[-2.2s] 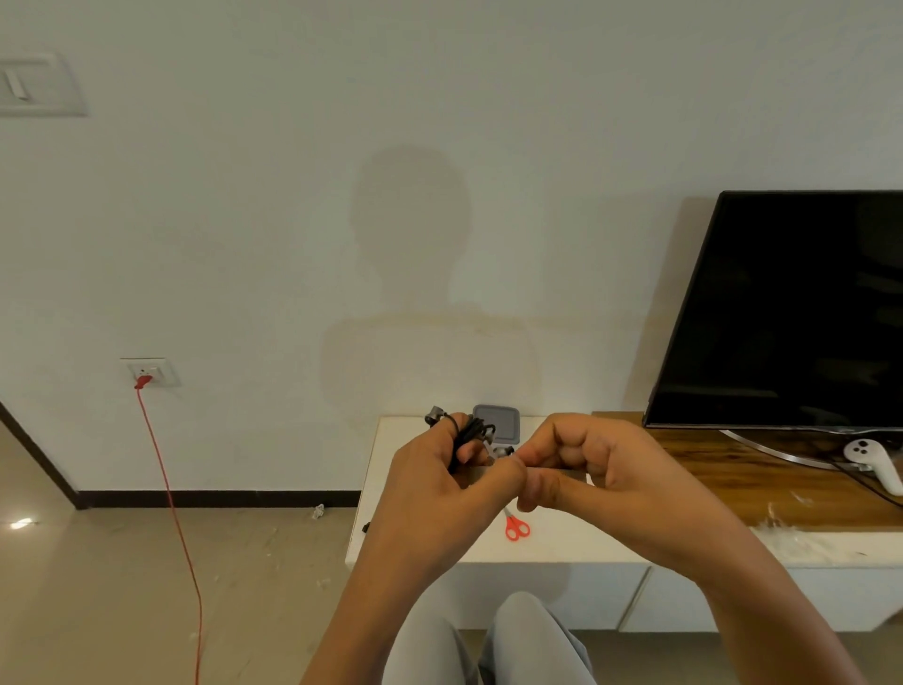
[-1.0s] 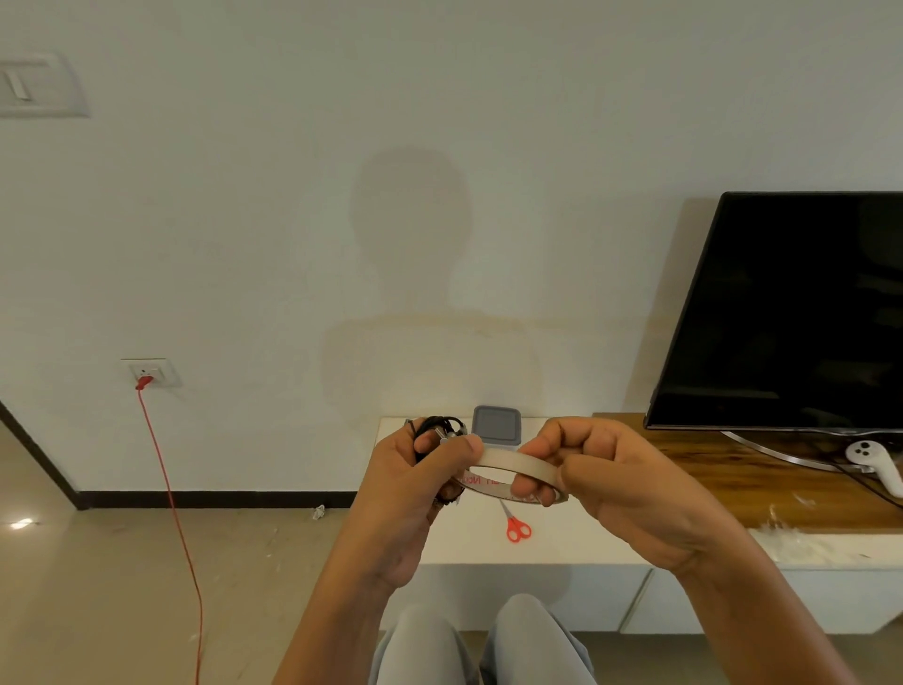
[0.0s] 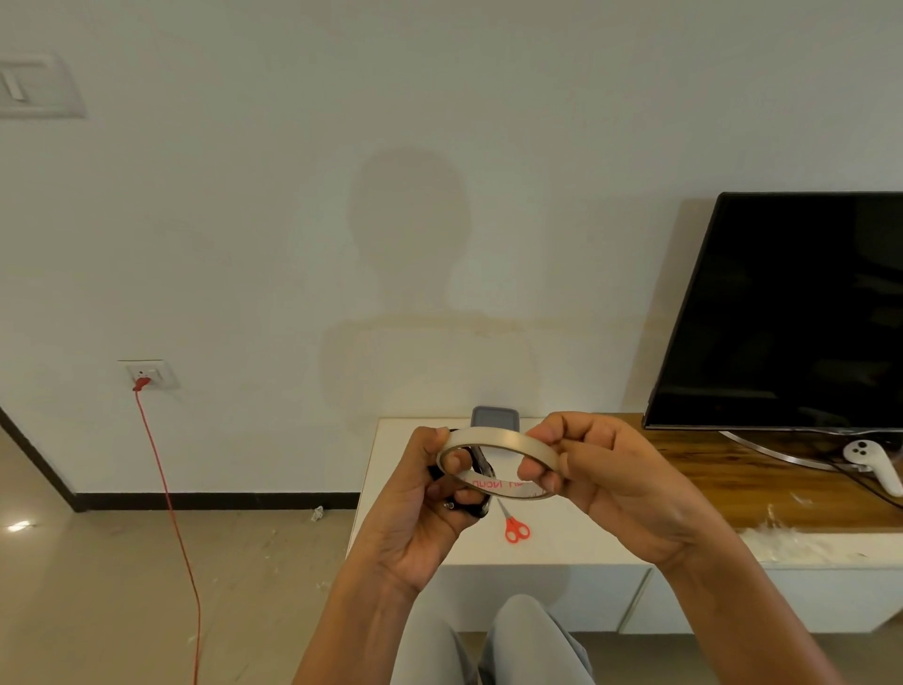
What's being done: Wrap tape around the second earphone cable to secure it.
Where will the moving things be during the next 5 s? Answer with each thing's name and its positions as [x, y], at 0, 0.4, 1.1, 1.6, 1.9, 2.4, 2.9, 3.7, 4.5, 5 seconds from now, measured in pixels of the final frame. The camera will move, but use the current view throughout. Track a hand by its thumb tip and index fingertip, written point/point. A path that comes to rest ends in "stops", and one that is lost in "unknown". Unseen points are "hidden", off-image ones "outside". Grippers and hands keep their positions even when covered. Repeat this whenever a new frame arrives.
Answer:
roll of clear tape: [499, 462] [495, 454] [495, 445] [499, 442] [497, 434] [502, 456] [500, 459] [493, 453] stops
coiled black earphones with silver earbuds: [464, 476] [468, 475] [485, 479] [489, 480] [489, 475] [436, 457] [443, 459] [452, 466] [458, 470] [462, 475]
left hand: [452, 430]/[449, 451] [449, 429]/[454, 452] [442, 428]/[474, 454] [450, 432]/[473, 459] [443, 423]/[470, 456] [436, 426]/[471, 444] [452, 415]/[461, 453] [442, 420]/[464, 456] [446, 422]/[482, 455] [455, 432]/[502, 463]
right hand: [546, 458]/[526, 453] [549, 450]/[530, 457] [540, 455]/[525, 435] [557, 443]/[540, 434] [552, 449]/[524, 417] [544, 447]/[528, 446] [533, 444]/[508, 451] [525, 439]/[500, 439] [527, 446]/[496, 448] [525, 441]/[490, 454]

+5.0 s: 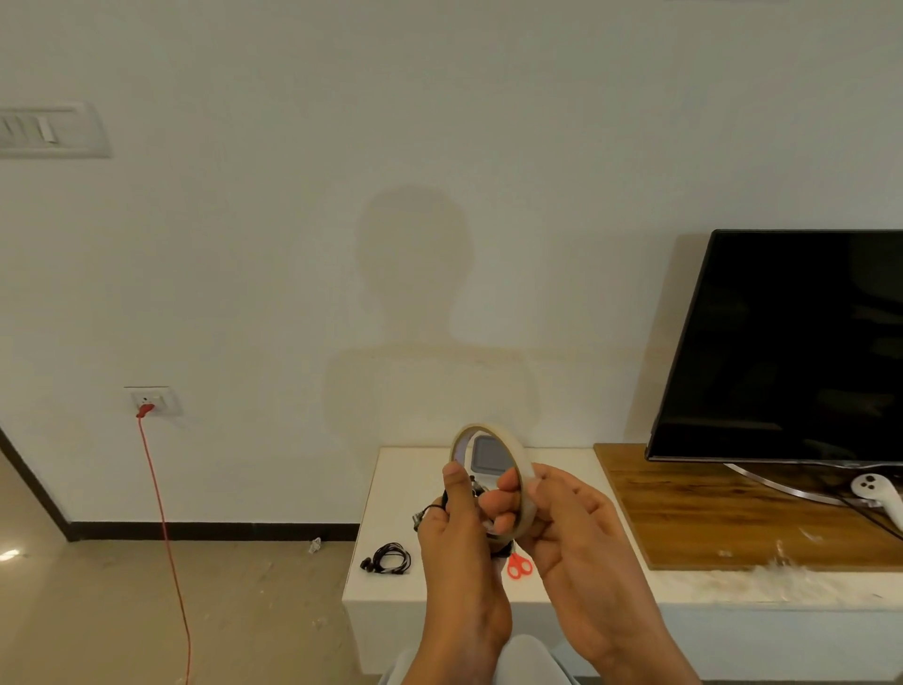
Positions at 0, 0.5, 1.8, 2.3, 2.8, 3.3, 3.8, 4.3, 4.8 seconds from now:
roll of clear tape: [492, 483] [493, 509] [492, 496] [487, 491] [485, 487] [485, 477] [510, 498] [506, 505] [513, 519]
coiled black earphones with silver earbuds: [463, 508] [434, 456] [426, 469] [423, 469] [424, 475] [436, 480] [461, 442] [465, 448] [460, 465]
left hand: [457, 465]/[503, 497] [474, 449]/[456, 468] [450, 451]/[454, 482] [445, 444]/[456, 475] [442, 439]/[454, 488] [460, 445]/[469, 489] [485, 448]/[476, 441] [475, 454]/[474, 455] [470, 466]/[468, 486]
right hand: [525, 475]/[491, 489] [524, 486]/[488, 502] [516, 484]/[485, 492] [514, 478]/[478, 491] [507, 477]/[477, 479] [511, 472]/[484, 504] [526, 468]/[504, 508] [532, 487]/[497, 487] [527, 499]/[531, 488]

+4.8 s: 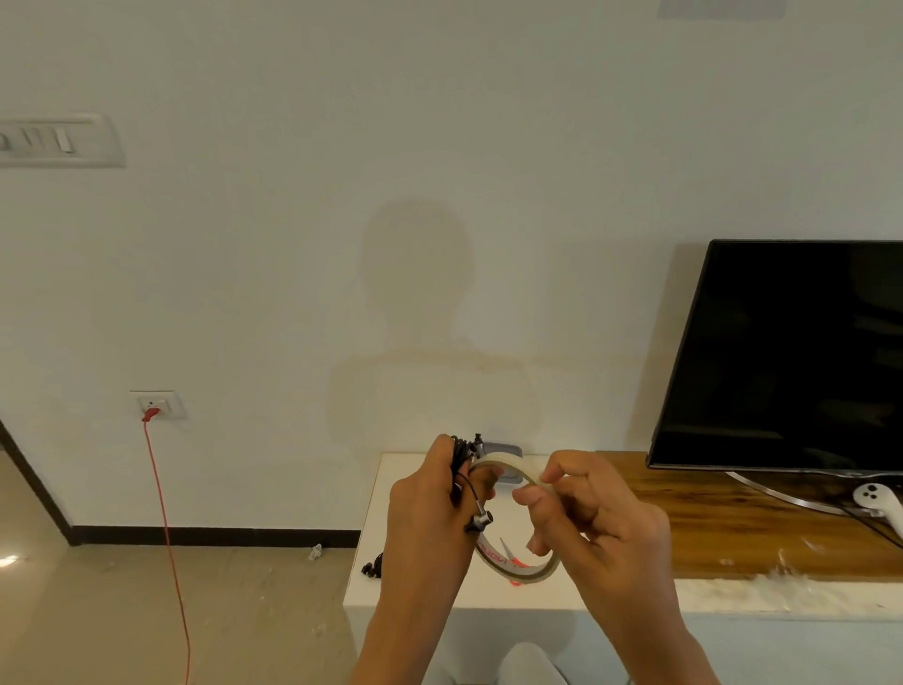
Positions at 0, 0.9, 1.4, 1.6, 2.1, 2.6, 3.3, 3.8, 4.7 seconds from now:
roll of clear tape: [514, 517] [530, 569] [548, 581] [553, 590] [560, 618] [570, 612] [566, 615] [564, 609] [560, 600]
coiled black earphones with silver earbuds: [463, 465] [475, 505] [469, 523] [474, 542] [491, 546] [499, 537] [495, 538] [494, 533] [491, 531]
left hand: [472, 466]/[470, 485] [492, 506]/[481, 510] [492, 524]/[490, 530] [507, 532]/[508, 540] [537, 549]/[511, 560] [552, 550]/[517, 534] [544, 547]/[515, 531] [546, 539]/[518, 529] [545, 539]/[517, 527]
right hand: [527, 496]/[531, 487] [542, 542]/[542, 530] [578, 604]/[573, 553] [578, 599]/[581, 563] [571, 585]/[582, 572] [584, 589]/[589, 563] [582, 594]/[588, 587] [580, 575]/[582, 561] [571, 568]/[579, 563]

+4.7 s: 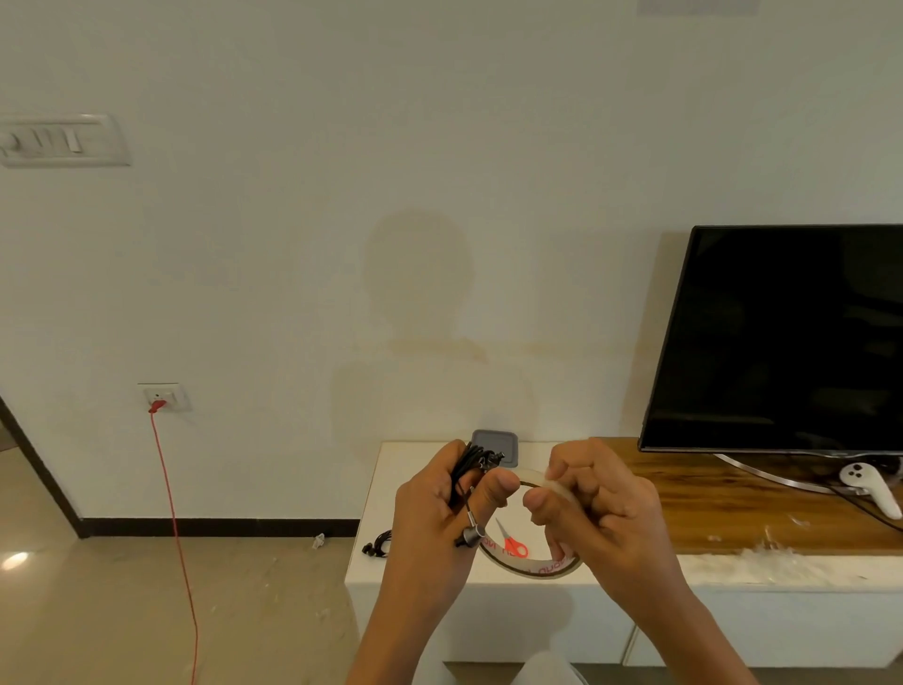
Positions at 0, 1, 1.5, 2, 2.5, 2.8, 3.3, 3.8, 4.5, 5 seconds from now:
roll of clear tape: [528, 523] [530, 524] [529, 522] [530, 523] [527, 519] [514, 494] [510, 490] [502, 489] [498, 512] [497, 513]
left hand: [515, 471]/[494, 470] [511, 470]/[493, 479] [510, 473]/[497, 475] [512, 476]/[500, 472] [514, 474]/[497, 470] [517, 483]/[484, 478] [531, 506]/[488, 477] [525, 493]/[483, 477] [513, 488]/[479, 461] [497, 499]/[467, 455]
right hand: [535, 489]/[546, 491] [535, 489]/[554, 497] [536, 490]/[557, 507] [533, 490]/[547, 497] [534, 486]/[555, 503] [533, 480]/[537, 468] [535, 477]/[528, 471] [530, 477]/[518, 474] [515, 503]/[516, 513] [516, 504]/[520, 514]

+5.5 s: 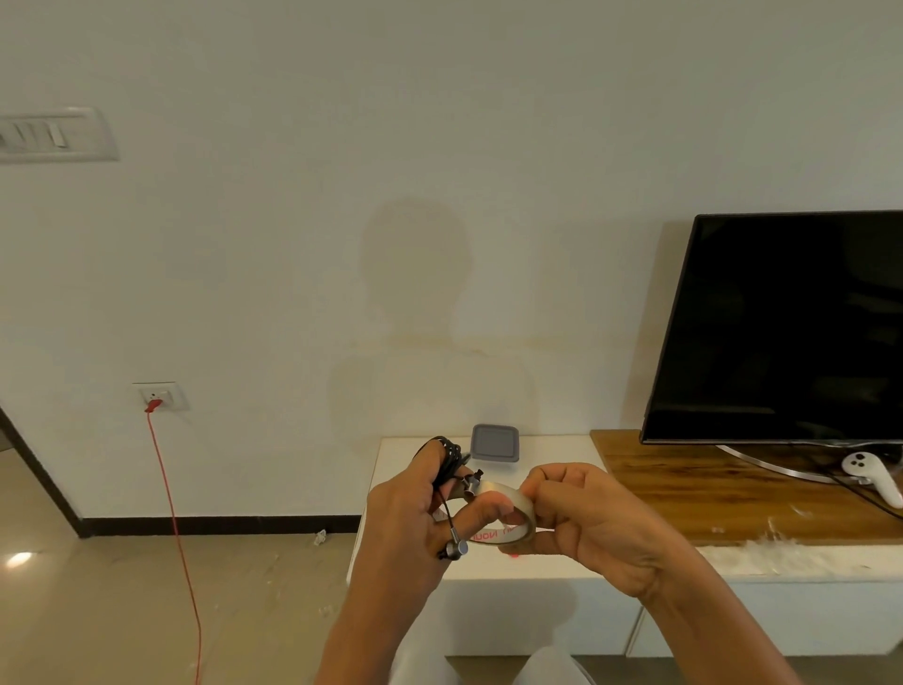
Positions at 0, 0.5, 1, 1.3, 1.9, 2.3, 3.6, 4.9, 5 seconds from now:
roll of clear tape: [492, 511] [489, 512] [486, 511] [484, 508] [489, 519] [487, 542] [493, 536] [498, 525] [499, 525]
coiled black earphones with silver earbuds: [447, 468] [444, 465] [442, 463] [440, 462] [438, 466] [436, 476] [430, 471] [429, 462] [431, 462]
left hand: [510, 481]/[486, 468] [508, 481]/[467, 457] [511, 479]/[468, 461] [499, 500]/[467, 463] [489, 484]/[450, 479] [487, 487]/[454, 481] [482, 473]/[457, 479] [481, 466]/[455, 473] [483, 466]/[456, 469]
right hand: [516, 501]/[512, 511] [508, 503]/[506, 510] [508, 500]/[506, 503] [511, 503]/[504, 499] [533, 487]/[509, 474] [517, 507]/[513, 507] [522, 512]/[512, 497] [526, 486]/[512, 472] [526, 485]/[509, 467]

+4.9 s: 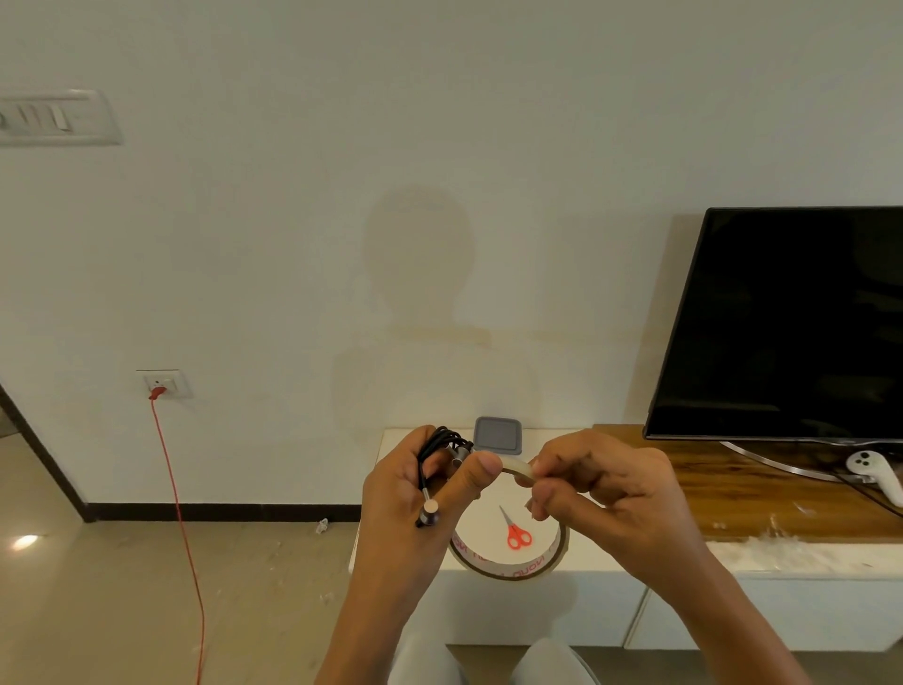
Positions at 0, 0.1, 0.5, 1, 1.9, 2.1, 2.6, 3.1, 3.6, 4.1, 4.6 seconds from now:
roll of clear tape: [508, 518] [509, 518] [511, 521] [510, 519] [510, 510] [510, 510] [506, 510] [507, 508] [500, 503] [498, 503] [495, 476]
right hand: [538, 479]/[523, 465] [538, 479]/[520, 460] [539, 482]/[530, 474] [540, 476]/[525, 466] [538, 464]/[528, 462] [539, 462]/[527, 463] [532, 474]/[527, 474] [531, 467]/[527, 469] [527, 469]/[524, 470] [529, 452]/[519, 470] [564, 441]/[539, 435]

